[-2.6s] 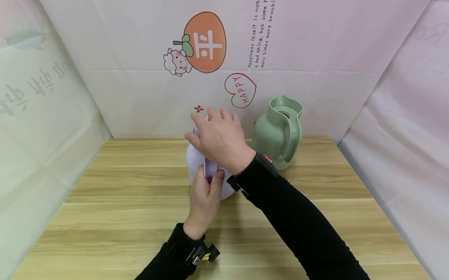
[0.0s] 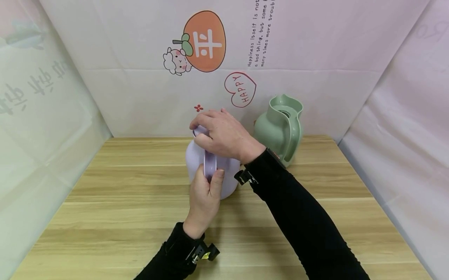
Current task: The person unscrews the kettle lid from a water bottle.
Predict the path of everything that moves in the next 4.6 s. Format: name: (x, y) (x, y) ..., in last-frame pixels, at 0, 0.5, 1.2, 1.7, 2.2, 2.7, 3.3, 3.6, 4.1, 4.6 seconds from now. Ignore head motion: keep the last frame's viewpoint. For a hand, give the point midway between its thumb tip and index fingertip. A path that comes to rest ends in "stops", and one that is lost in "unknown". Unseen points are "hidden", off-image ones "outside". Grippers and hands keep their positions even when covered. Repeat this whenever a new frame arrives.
right hand: (201, 133) (198, 123) (201, 129) stops

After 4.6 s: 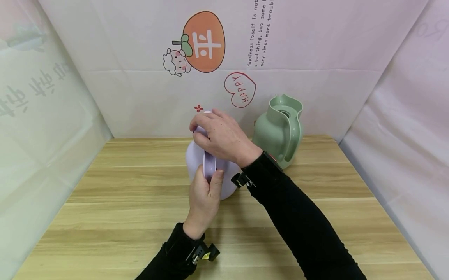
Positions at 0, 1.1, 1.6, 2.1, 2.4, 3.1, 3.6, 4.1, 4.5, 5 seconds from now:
right hand: (200, 131) (203, 132) (196, 122) (198, 125) (198, 125) (198, 125) (197, 126) stops

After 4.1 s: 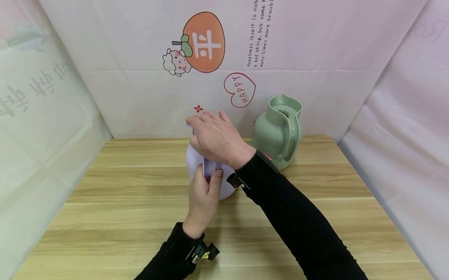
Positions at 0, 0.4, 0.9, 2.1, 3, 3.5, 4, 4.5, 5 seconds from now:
right hand: (196, 127) (196, 127) (195, 128) (192, 134) (192, 141) (194, 143) (195, 142) (198, 137) (199, 137)

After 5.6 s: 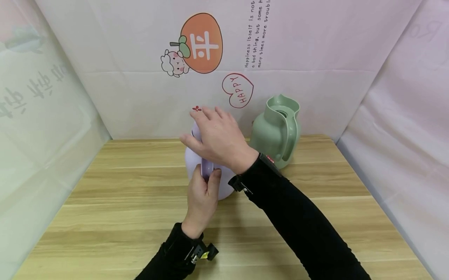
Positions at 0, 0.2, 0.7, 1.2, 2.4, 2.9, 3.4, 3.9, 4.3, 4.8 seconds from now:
right hand: (192, 125) (196, 127) stops

